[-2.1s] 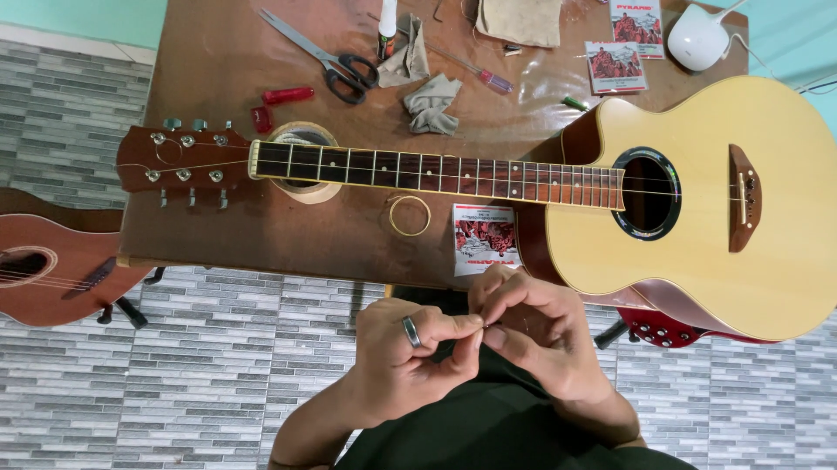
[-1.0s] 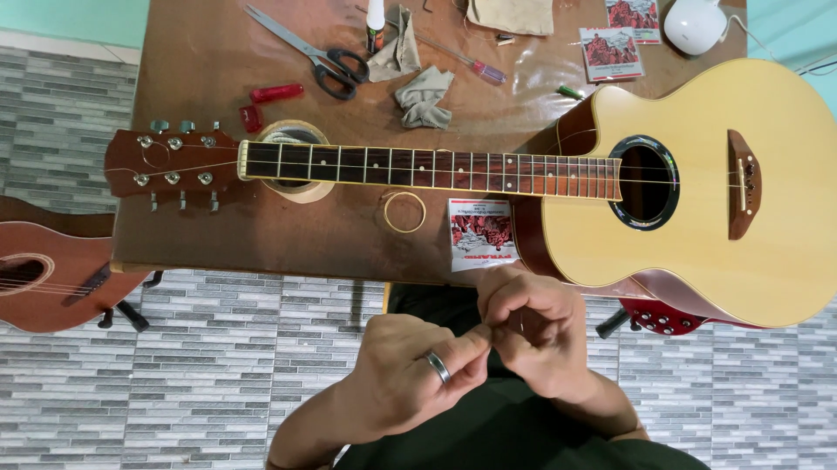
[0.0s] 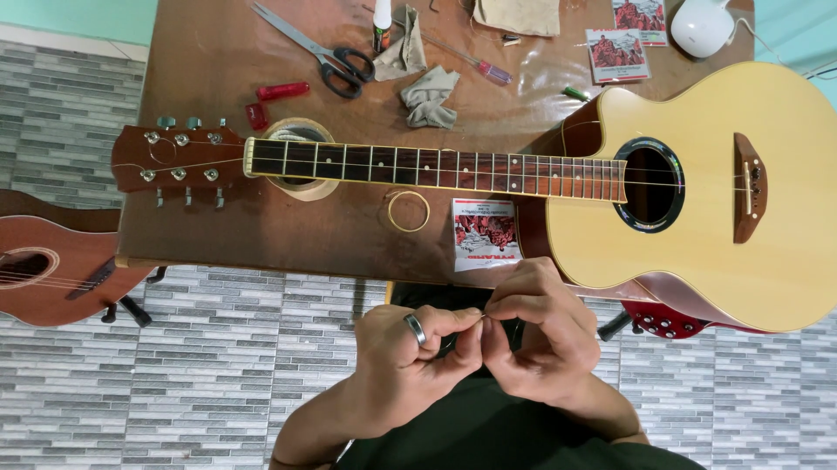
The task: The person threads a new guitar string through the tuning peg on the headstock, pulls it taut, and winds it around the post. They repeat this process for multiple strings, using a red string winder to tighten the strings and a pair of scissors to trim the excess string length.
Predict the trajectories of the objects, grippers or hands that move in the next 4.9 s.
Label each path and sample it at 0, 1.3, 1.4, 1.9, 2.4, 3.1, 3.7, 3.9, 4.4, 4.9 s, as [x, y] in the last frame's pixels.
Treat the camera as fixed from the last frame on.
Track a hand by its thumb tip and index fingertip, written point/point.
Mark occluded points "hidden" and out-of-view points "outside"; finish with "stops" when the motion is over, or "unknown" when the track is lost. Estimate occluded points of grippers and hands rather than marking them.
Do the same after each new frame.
thin steel guitar string: [485, 315] [484, 348] [483, 342] [491, 340] [492, 336] [489, 334] [491, 327] [486, 322] [484, 316] [485, 325]
left hand: [481, 325]/[474, 316] [478, 356]/[475, 352] [476, 350]/[474, 348] [483, 350]/[477, 343] [484, 343]/[485, 330] [481, 334]/[480, 331] [483, 332]/[482, 320] [483, 327]/[480, 319] [477, 310]/[476, 312] [480, 321]/[475, 326]
right hand: [483, 312]/[492, 315] [487, 355]/[496, 357] [487, 351]/[496, 350] [492, 340]/[506, 342] [492, 334]/[503, 337] [488, 332]/[497, 334] [497, 335]/[500, 325] [494, 329]/[495, 320] [491, 322]/[488, 317] [497, 330]/[495, 318]

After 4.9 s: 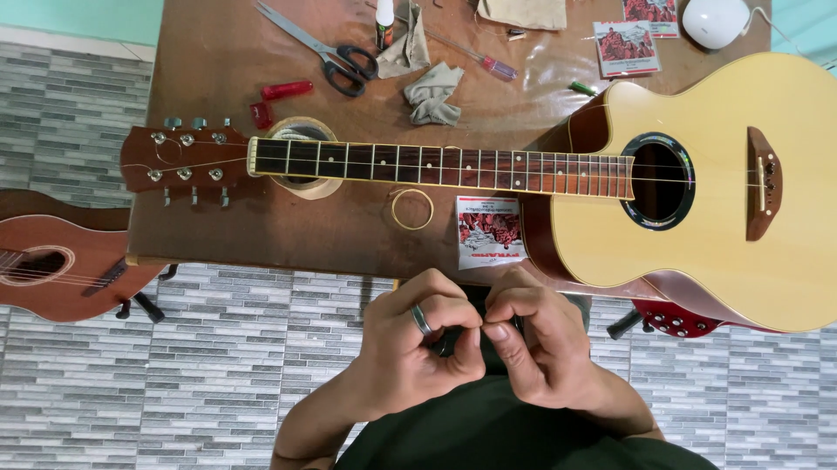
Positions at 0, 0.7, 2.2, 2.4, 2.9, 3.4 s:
thin steel guitar string: [484, 325] [487, 336] [494, 316] [489, 298] [470, 322] [478, 345]
left hand: [479, 321]/[473, 326] [487, 338]/[474, 333] [482, 366]/[474, 370] [477, 374]/[470, 373] [459, 331]/[448, 334] [476, 351]/[466, 346]
right hand: [496, 330]/[494, 318] [501, 343]/[500, 333] [507, 272]/[509, 277] [498, 240]/[499, 243] [495, 378]/[477, 269] [485, 345]/[486, 338]

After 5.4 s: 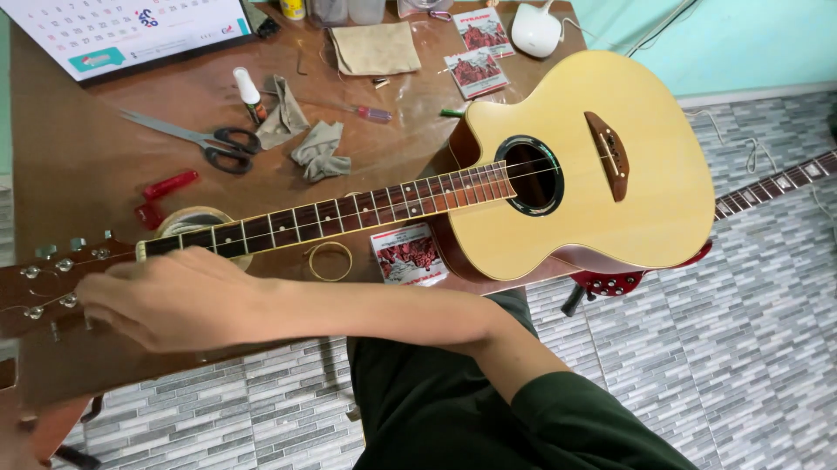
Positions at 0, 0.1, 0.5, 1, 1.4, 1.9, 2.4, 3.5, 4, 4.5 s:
thin steel guitar string: [81, 298] [60, 280] [54, 268] [17, 265] [24, 254] [12, 265] [27, 353] [69, 345] [125, 373] [138, 385]
right hand: [97, 307]/[106, 308] [100, 296]/[91, 288] [94, 246]/[78, 248] [32, 260]/[15, 265] [46, 247]/[28, 256] [28, 268]/[9, 282] [70, 313]/[44, 321] [74, 338]/[62, 343] [121, 385]/[152, 366] [166, 364]/[156, 364]

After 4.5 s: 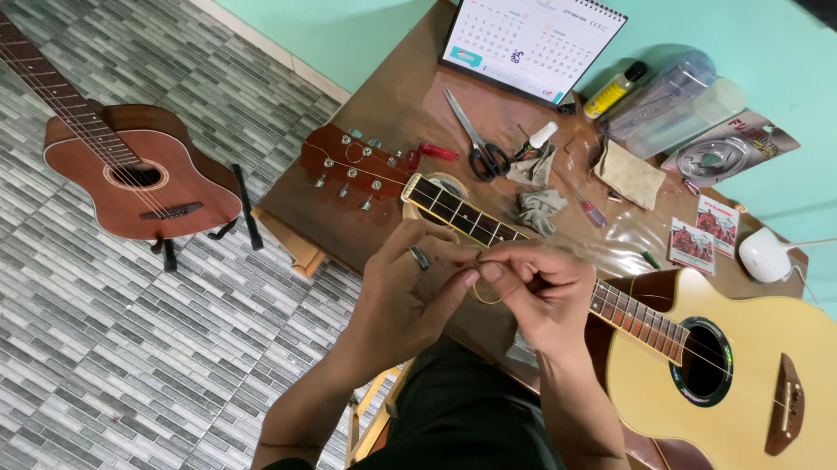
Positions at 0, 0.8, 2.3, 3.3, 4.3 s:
thin steel guitar string: [477, 264] [486, 288] [495, 308] [495, 298] [484, 292]
left hand: [474, 271]/[478, 252] [480, 299]/[476, 292] [491, 321]/[489, 316] [466, 325]/[461, 318] [480, 302]/[487, 285]
right hand: [482, 265]/[483, 261] [492, 284]/[496, 283] [499, 296]/[497, 301] [529, 255]/[532, 256] [487, 296]/[492, 286]

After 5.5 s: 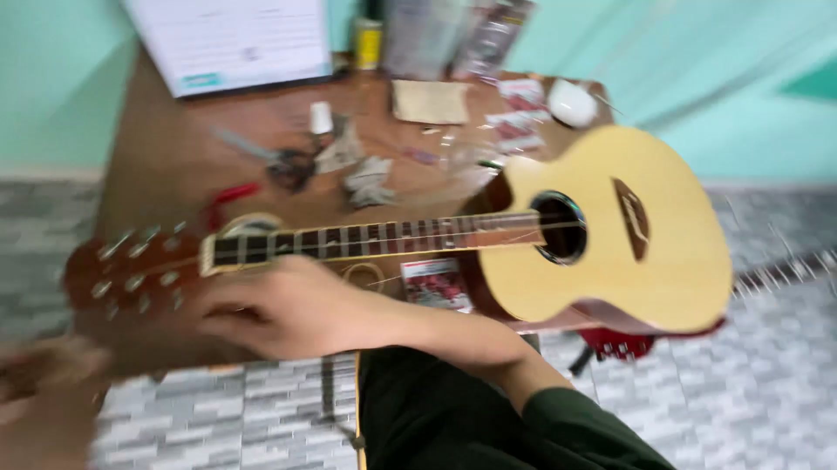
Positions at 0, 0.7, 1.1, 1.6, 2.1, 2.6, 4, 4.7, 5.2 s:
thin steel guitar string: [157, 326] [122, 236] [170, 220] [153, 213] [160, 280] [158, 279] [156, 267] [161, 263] [138, 273]
left hand: [113, 319]/[97, 314] [90, 247]/[93, 249] [86, 258]/[87, 253] [159, 221]/[150, 221] [169, 331]/[170, 329] [182, 311]/[182, 309] [169, 306]/[163, 288] [169, 304]/[163, 287] [168, 289]/[133, 273]
right hand: [197, 326]/[192, 316] [156, 225]/[161, 238] [238, 194]/[250, 201] [165, 223]/[149, 218] [151, 250]/[153, 241] [145, 249]/[157, 247] [163, 250]/[159, 245] [156, 253]/[164, 248] [135, 276]/[137, 287]

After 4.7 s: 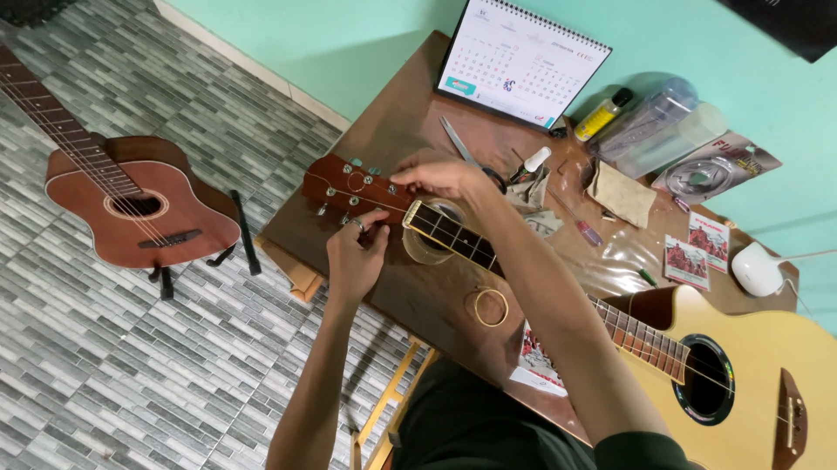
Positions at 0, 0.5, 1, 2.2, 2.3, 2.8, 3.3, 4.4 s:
thin steel guitar string: [391, 196] [417, 197] [468, 193] [404, 162] [405, 167] [407, 168] [412, 166] [394, 186]
left hand: [385, 228]/[388, 214] [423, 220]/[414, 195] [460, 194]/[458, 192] [383, 160]/[385, 163] [389, 164]/[391, 166] [410, 175]/[406, 166] [411, 170]/[410, 162] [381, 188]/[383, 183]
right hand: [388, 186]/[389, 186] [419, 198]/[405, 205] [473, 202]/[449, 179] [413, 172]/[415, 172] [410, 178]/[409, 173] [403, 167]/[408, 172] [409, 175]/[413, 168] [403, 199]/[397, 190]

